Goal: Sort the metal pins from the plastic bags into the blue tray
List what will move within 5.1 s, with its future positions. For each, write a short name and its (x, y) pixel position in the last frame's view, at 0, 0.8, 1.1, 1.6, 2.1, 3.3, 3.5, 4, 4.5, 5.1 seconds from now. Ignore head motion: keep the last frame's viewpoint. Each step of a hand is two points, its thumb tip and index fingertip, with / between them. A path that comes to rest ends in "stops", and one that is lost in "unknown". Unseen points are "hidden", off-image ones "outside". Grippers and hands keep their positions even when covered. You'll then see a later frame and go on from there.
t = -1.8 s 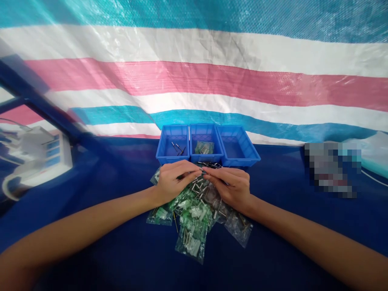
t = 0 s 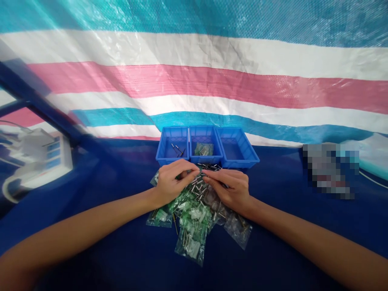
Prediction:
right hand: (206, 177)/(200, 172) (205, 179)/(200, 173) (205, 178)/(200, 173) (205, 179)/(201, 173) (207, 179)/(201, 173) (204, 177)/(200, 173) (205, 176)/(201, 174) (202, 178)/(206, 184) (209, 173)/(205, 174) (207, 173)/(204, 174)

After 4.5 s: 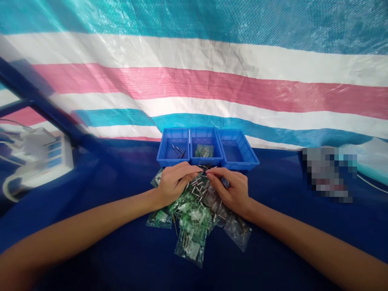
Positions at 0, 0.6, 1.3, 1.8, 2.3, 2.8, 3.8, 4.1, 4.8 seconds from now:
metal pin: (204, 171) (202, 172) (202, 173) (187, 154) (180, 143) (181, 149) stops
green plastic bag of pins: hidden hidden hidden (171, 191) (171, 191) (168, 186) (206, 163) (204, 163) (202, 166)
left hand: (197, 173)/(201, 171) (201, 175)/(196, 171) (200, 174)/(200, 170) (191, 155)/(190, 155) (185, 141)/(184, 140) (179, 169)/(171, 164) (205, 163)/(206, 165) (201, 166)/(200, 167) (203, 171)/(191, 178)
right hand: (210, 174)/(206, 175) (207, 174)/(205, 175) (208, 175)/(205, 177) (204, 177)/(202, 178) (203, 178)/(201, 179) (204, 178)/(201, 179) (213, 168)/(209, 167) (211, 169)/(210, 168) (211, 169)/(211, 174)

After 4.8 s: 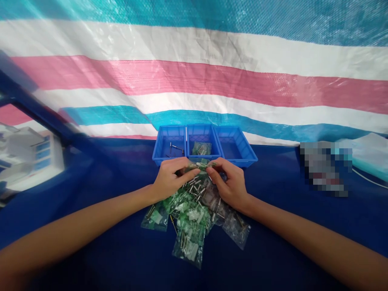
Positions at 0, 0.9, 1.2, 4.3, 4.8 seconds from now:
left hand: (200, 171)/(188, 178) (201, 172)/(194, 177) (199, 168)/(194, 175) (202, 172)/(195, 173) (202, 173)/(196, 172)

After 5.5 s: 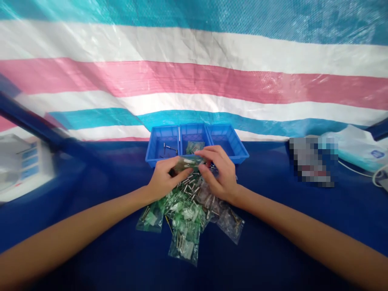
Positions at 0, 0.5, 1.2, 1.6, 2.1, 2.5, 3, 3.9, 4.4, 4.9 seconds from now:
green plastic bag of pins: (190, 162) (192, 162) (191, 164) (190, 163) (191, 163) (192, 165) (193, 164) (193, 159) (192, 159) (196, 140)
left hand: (193, 170)/(190, 170) (192, 167)/(188, 171) (191, 169)/(190, 167) (194, 171)/(189, 170) (193, 169)/(184, 177) (193, 170)/(190, 169) (192, 168)/(186, 177) stops
right hand: (202, 164)/(195, 156) (197, 166)/(202, 173) (199, 169)/(199, 175) (199, 169)/(197, 171) (197, 170)/(198, 175) (198, 169)/(199, 175) (198, 171)/(198, 175) (198, 170)/(199, 176) (198, 169)/(200, 177) (199, 150)/(199, 157)

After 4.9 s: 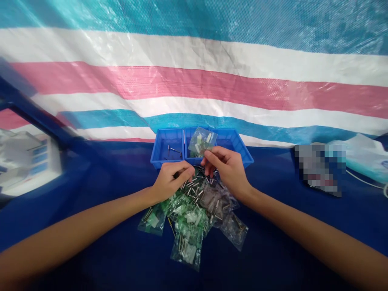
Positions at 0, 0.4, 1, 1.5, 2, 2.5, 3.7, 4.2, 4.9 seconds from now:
left hand: (195, 169)/(192, 179) (194, 169)/(192, 180) (197, 171)/(198, 168) (197, 170)/(197, 171) (197, 170)/(198, 172) (197, 170)/(198, 172) (193, 166)/(195, 165) (192, 166)/(193, 166) (192, 167)/(193, 170)
right hand: (205, 153)/(204, 160) (208, 168)/(206, 173) (205, 168)/(204, 169) (203, 170)/(203, 180) (203, 169)/(201, 173) (204, 169)/(202, 173) (206, 169)/(205, 170) stops

